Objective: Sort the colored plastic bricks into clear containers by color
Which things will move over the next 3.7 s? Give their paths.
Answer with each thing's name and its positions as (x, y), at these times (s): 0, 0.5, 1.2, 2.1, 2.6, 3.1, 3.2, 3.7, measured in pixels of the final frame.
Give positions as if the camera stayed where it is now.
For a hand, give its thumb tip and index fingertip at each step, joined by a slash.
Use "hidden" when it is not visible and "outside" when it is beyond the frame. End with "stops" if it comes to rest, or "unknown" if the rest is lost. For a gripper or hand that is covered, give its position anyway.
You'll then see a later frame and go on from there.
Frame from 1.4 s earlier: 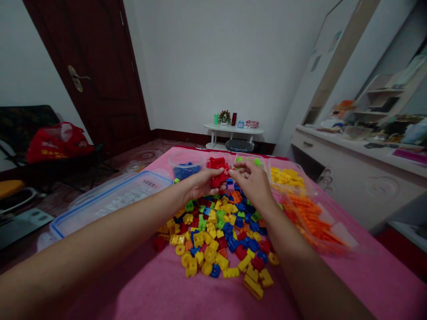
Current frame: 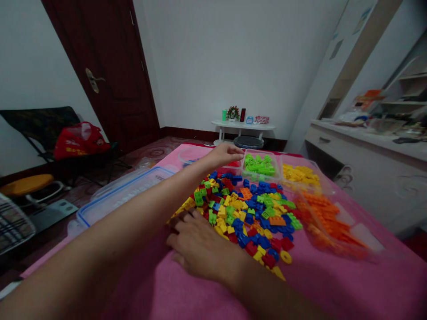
pile of mixed colored bricks: (239, 216) (234, 225) stops
handful of red bricks: hidden hidden (235, 179) (236, 186) (229, 154) hidden hidden hidden
left hand: (244, 157)/(245, 156) (233, 187)/(237, 184) (241, 171)/(236, 178) (235, 164)/(247, 178) (232, 150)/(235, 149) unknown
right hand: (174, 254)/(173, 246) (241, 206)/(241, 210) (243, 171)/(243, 170) (237, 170)/(239, 165) (260, 152)/(258, 155) (251, 186)/(241, 179) (251, 192)/(239, 184) (249, 199)/(247, 189)

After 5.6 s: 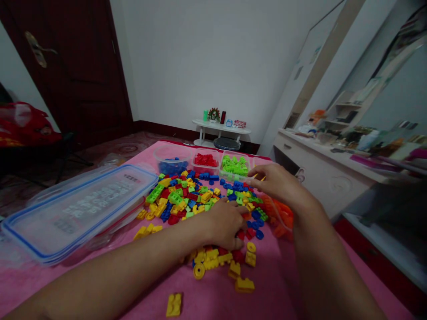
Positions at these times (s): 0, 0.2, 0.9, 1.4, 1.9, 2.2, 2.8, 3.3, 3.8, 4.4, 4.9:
small orange brick: hidden hidden (238, 218) (238, 218) (235, 219) (230, 199) hidden hidden hidden hidden hidden
long orange brick: hidden hidden (181, 199) (189, 201) (195, 198) (199, 197) (207, 193) (237, 174) hidden hidden hidden
left hand: (245, 246)/(243, 236) (235, 234)/(233, 227) (199, 202)/(201, 196) (211, 188)/(214, 187) (194, 206)/(201, 198) (202, 192)/(207, 188) (218, 186)/(217, 181) (231, 173)/(228, 170) (203, 187)/(201, 184) (198, 192)/(202, 189) (214, 197)/(214, 193)
right hand: (247, 181)/(248, 177) (244, 181)/(245, 179) (233, 209)/(225, 206) (231, 205)/(230, 204) (244, 224)/(234, 216) (236, 203)/(229, 199) (273, 182)/(275, 179) (231, 179)/(230, 166) (268, 183)/(268, 183) (229, 193)/(231, 190) (228, 192)/(227, 188)

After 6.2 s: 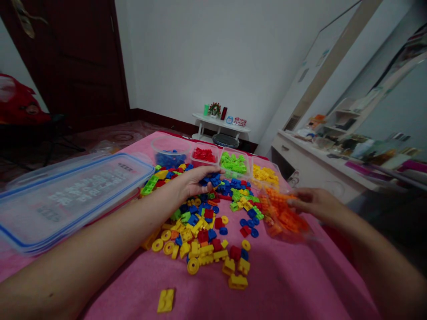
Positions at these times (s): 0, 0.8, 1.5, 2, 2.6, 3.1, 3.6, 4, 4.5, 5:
clear container of orange bricks: hidden (277, 213) (271, 214) (273, 210) (288, 216) (277, 217) (298, 215) stops
handful of blue bricks: (211, 180) (211, 179) (199, 157) hidden hidden hidden hidden hidden hidden hidden
handful of red bricks: hidden hidden hidden hidden hidden hidden (214, 210) (212, 203) (218, 202) (221, 221)
left hand: (220, 171)/(222, 172) (221, 170)/(223, 171) (203, 147)/(203, 147) (185, 144)/(181, 146) (220, 173)/(221, 173) (217, 200)/(220, 202) (211, 224)/(212, 216) (204, 213)/(214, 214) (220, 206)/(224, 207) (221, 232)/(228, 227)

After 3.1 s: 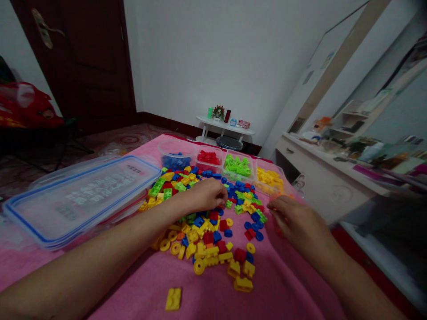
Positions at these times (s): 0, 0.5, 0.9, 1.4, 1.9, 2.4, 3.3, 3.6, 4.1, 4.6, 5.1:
clear container of orange bricks: (283, 220) (303, 219) stops
handful of red bricks: hidden (219, 213) (218, 205) (224, 204) (227, 223) (226, 197) (212, 153) hidden hidden hidden hidden
left hand: (223, 203)/(225, 205) (216, 226)/(218, 218) (210, 216)/(219, 216) (226, 208)/(230, 210) (227, 235)/(233, 229) (234, 188)/(229, 192) (217, 143)/(220, 144) (231, 157)/(230, 156) (207, 191)/(212, 187) (207, 195)/(211, 190) (218, 181)/(222, 172)
right hand: (275, 211)/(269, 211) (256, 208)/(251, 200) (251, 203)/(248, 201) (255, 195)/(251, 194) (251, 202)/(248, 199) (244, 198)/(241, 193) (254, 167)/(250, 165) (244, 184)/(237, 179) (240, 193)/(234, 188) (239, 211)/(237, 211) (239, 224)/(239, 215)

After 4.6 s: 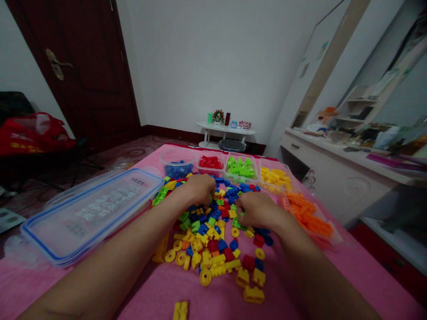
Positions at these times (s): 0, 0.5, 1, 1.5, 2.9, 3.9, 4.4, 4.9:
handful of green bricks: hidden (218, 182) (236, 183) (235, 187) hidden hidden hidden hidden
handful of yellow bricks: hidden hidden hidden hidden hidden (227, 184) (228, 187) (275, 161)
left hand: (209, 201)/(213, 196) (219, 185)/(222, 177) (231, 168)/(233, 158) (230, 175)/(232, 167) (216, 196)/(226, 194) (227, 186)/(227, 182) (232, 178)/(234, 172) (223, 163)/(225, 161)
right hand: (243, 215)/(242, 215) (245, 228)/(244, 219) (238, 175)/(234, 176) (232, 179)/(233, 179) (237, 217)/(233, 211) (226, 175)/(225, 176) (231, 172)/(226, 176) (288, 146)/(275, 152)

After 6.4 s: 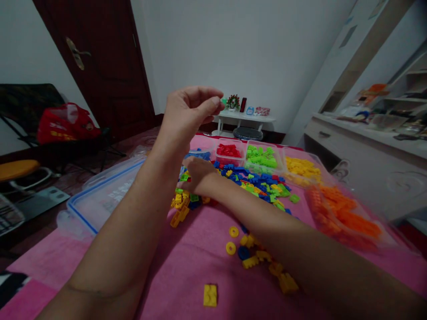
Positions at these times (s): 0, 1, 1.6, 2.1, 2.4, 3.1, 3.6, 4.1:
pile of mixed colored bricks: (235, 204) (226, 208) (227, 209) (232, 212) (237, 207) (243, 207) (247, 204) (250, 202)
left hand: (220, 101)/(222, 99) (208, 96)/(210, 94) (212, 100)/(214, 96) (215, 100)/(216, 97) (219, 101)/(221, 99) (227, 116)/(229, 114) (227, 115)/(230, 113) (221, 114)/(225, 112)
right hand: (179, 186)/(184, 167) (189, 176)/(181, 169) (178, 181)/(187, 172) (214, 187)/(213, 178) (177, 194)/(182, 179) (205, 198)/(204, 193) (208, 242)/(198, 228) (182, 210)/(177, 205)

